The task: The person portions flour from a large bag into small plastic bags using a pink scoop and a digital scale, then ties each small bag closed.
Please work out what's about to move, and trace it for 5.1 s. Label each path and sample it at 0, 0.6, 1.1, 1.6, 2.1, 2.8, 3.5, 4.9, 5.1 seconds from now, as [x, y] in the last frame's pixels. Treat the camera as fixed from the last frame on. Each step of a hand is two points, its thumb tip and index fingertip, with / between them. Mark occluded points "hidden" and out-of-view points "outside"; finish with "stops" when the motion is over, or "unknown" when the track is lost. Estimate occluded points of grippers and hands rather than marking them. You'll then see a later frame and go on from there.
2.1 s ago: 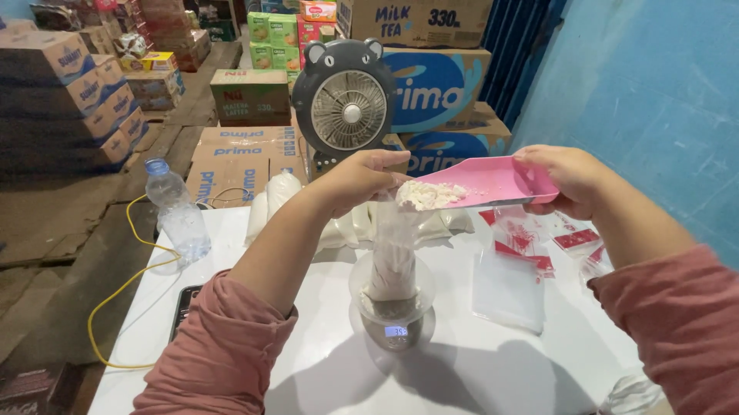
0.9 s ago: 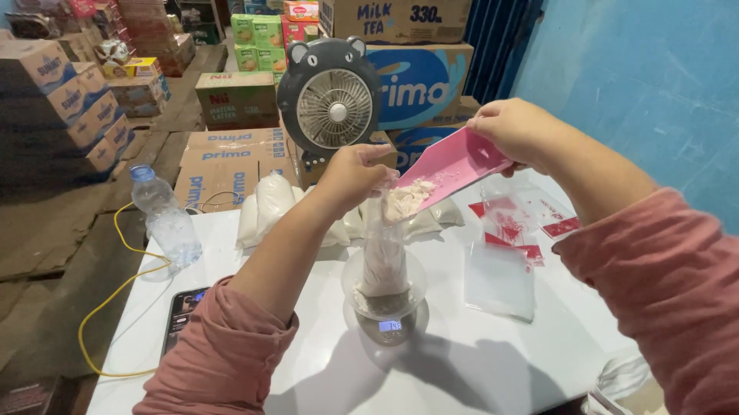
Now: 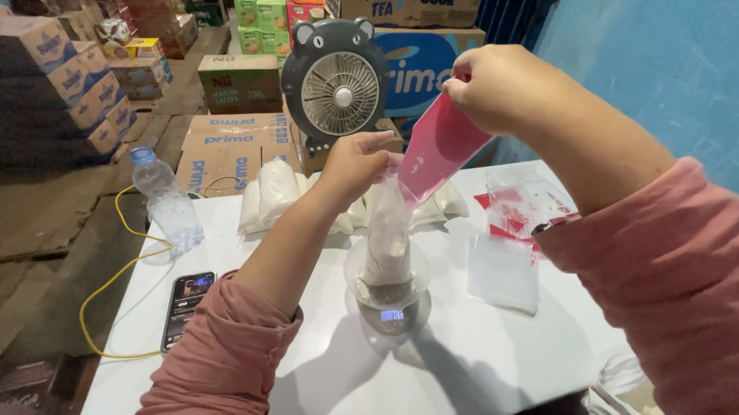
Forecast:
pink plastic scoop: [445, 141] [444, 142] [441, 146] [444, 141] [448, 145] [486, 131] [511, 142] outside outside
left hand: [391, 157]/[393, 132] [390, 158]/[394, 134] [390, 158]/[394, 134] [387, 160]/[393, 134] [376, 153]/[376, 127] [370, 158]/[377, 119] [387, 165]/[392, 113] [726, 327]/outside [700, 322]/[726, 321]
right hand: [444, 91]/[453, 83] [437, 101]/[465, 76] [437, 106]/[461, 79] [438, 92]/[464, 84] [447, 90]/[462, 94] [512, 62]/[518, 74] [570, 83]/[568, 104] outside outside

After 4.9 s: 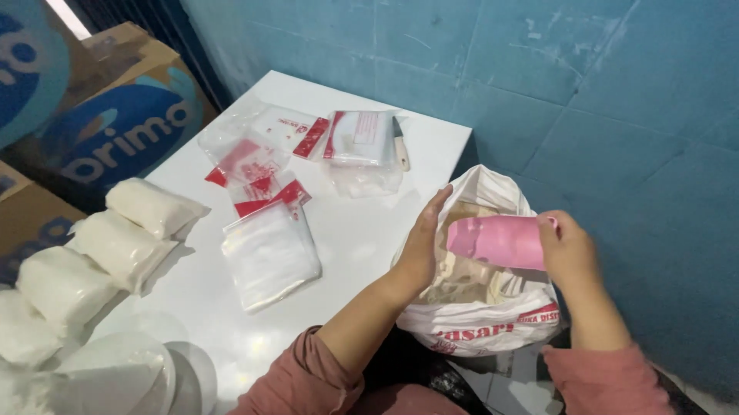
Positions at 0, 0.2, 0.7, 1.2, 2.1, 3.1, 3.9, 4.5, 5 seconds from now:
pink plastic scoop: [501, 242] [481, 242] [485, 255] [504, 256] [511, 250] [395, 232] [112, 231] [100, 235] [129, 220]
small open clear bag of flour: [29, 390] [29, 390] [29, 390] [29, 390] [29, 390] [29, 390] [29, 390] outside outside
left hand: [428, 207]/[450, 185] [412, 214]/[435, 186] [428, 227]/[443, 193] [431, 233]/[447, 197] [433, 235]/[449, 201] outside/[52, 210] outside outside outside
right hand: [542, 219]/[538, 218] [509, 222]/[508, 220] [523, 232]/[513, 235] [537, 239]/[532, 239] [547, 233]/[541, 233] [416, 192]/[409, 208] [104, 183]/[125, 198] [99, 187]/[114, 197] [127, 175]/[142, 175]

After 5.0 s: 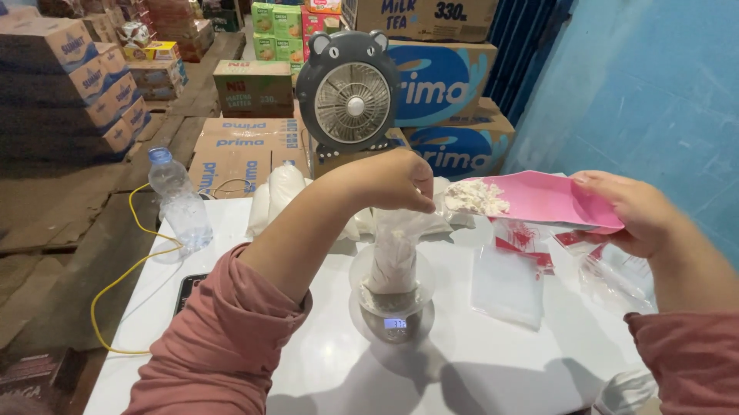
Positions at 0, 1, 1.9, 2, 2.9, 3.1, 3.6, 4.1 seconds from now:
pink plastic scoop: [535, 201] [490, 173] [461, 162] [465, 162] [470, 157] [480, 153] [497, 148] [491, 155]
small open clear bag of flour: [395, 249] [397, 245] [402, 267] stops
left hand: [433, 210]/[426, 207] [408, 168]/[406, 182] [403, 174]/[399, 153] [418, 194]/[400, 162] [412, 176]/[389, 141] [411, 174]/[389, 137] [406, 175]/[391, 134] [393, 169]/[389, 131]
right hand: [573, 182]/[562, 185] [533, 140]/[522, 157] [471, 111]/[482, 100] [479, 104]/[490, 103] [487, 99]/[498, 104] [488, 106]/[516, 86] [523, 87]/[552, 76] [522, 92]/[528, 101]

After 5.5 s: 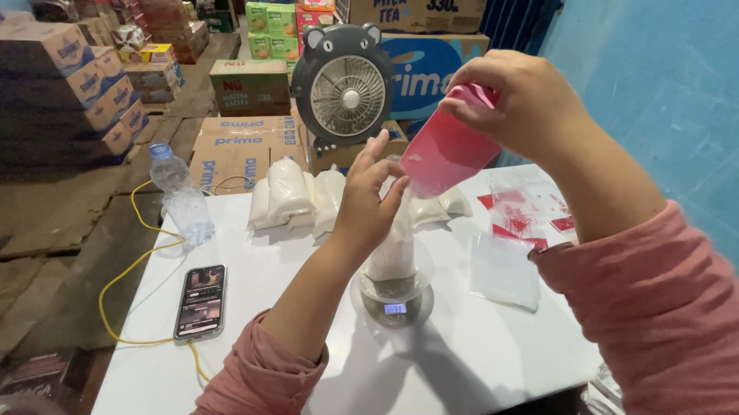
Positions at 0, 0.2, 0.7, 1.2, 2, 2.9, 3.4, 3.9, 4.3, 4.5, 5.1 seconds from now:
pink plastic scoop: [451, 146] [457, 148] [473, 151] [534, 145] [568, 216] [563, 208] [592, 208] [558, 212] [557, 211] [556, 212] [566, 214]
small open clear bag of flour: [394, 242] [394, 242] [401, 243] [436, 229] [472, 272] [477, 265] [479, 260] [465, 265] [457, 266] [455, 269] [456, 273]
left hand: [408, 177]/[409, 182] [412, 179]/[415, 181] [407, 202]/[397, 175] [440, 157]/[446, 144] [484, 221]/[486, 211] [480, 207]/[491, 205] [480, 200]/[491, 202] [449, 201]/[463, 205] [437, 195]/[451, 197] [437, 195]/[450, 198] [445, 196]/[456, 199]
right hand: [447, 104]/[452, 93] [457, 105]/[463, 93] [499, 99]/[502, 98] [586, 86]/[590, 86] [603, 176]/[597, 171] [598, 167]/[599, 162] [660, 166]/[666, 168] [612, 169]/[611, 169] [616, 167]/[618, 167] [618, 169]/[620, 168] [636, 174]/[637, 175]

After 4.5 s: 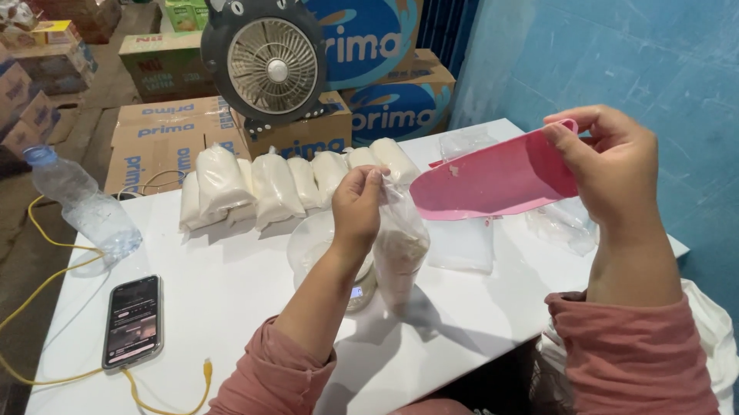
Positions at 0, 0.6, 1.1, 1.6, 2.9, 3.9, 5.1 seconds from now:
pink plastic scoop: [494, 178] [505, 178] [506, 182] [506, 184] [488, 192] [647, 342] [630, 341]
left hand: [374, 171]/[388, 174] [381, 172]/[394, 173] [378, 219]/[401, 212] [402, 201]/[416, 207] [417, 219]/[389, 154] [693, 274]/[681, 260] outside
right hand: [550, 126]/[553, 124] [569, 129]/[570, 129] [564, 132]/[567, 132] [567, 135]/[569, 137] [541, 143]/[541, 143] [688, 320]/[691, 313] outside

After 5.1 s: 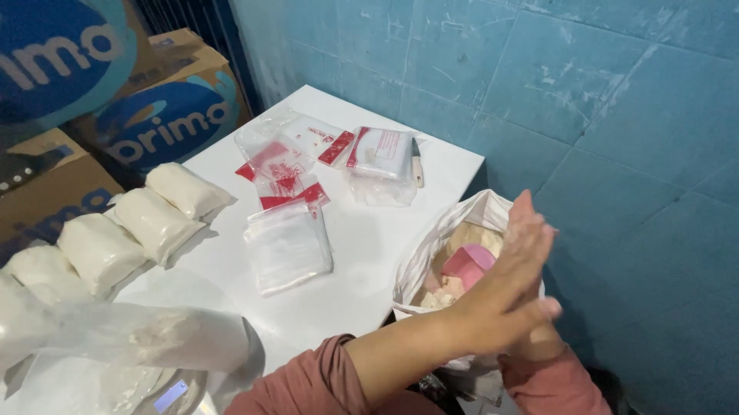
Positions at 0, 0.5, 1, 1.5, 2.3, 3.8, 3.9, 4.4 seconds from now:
left hand: [536, 287]/[534, 209] [443, 263]/[469, 227] [28, 364]/outside outside outside outside outside outside
right hand: [589, 263]/[566, 182] [449, 264]/[469, 211] [98, 334]/[75, 239] outside outside/[11, 133] outside outside/[8, 128] outside

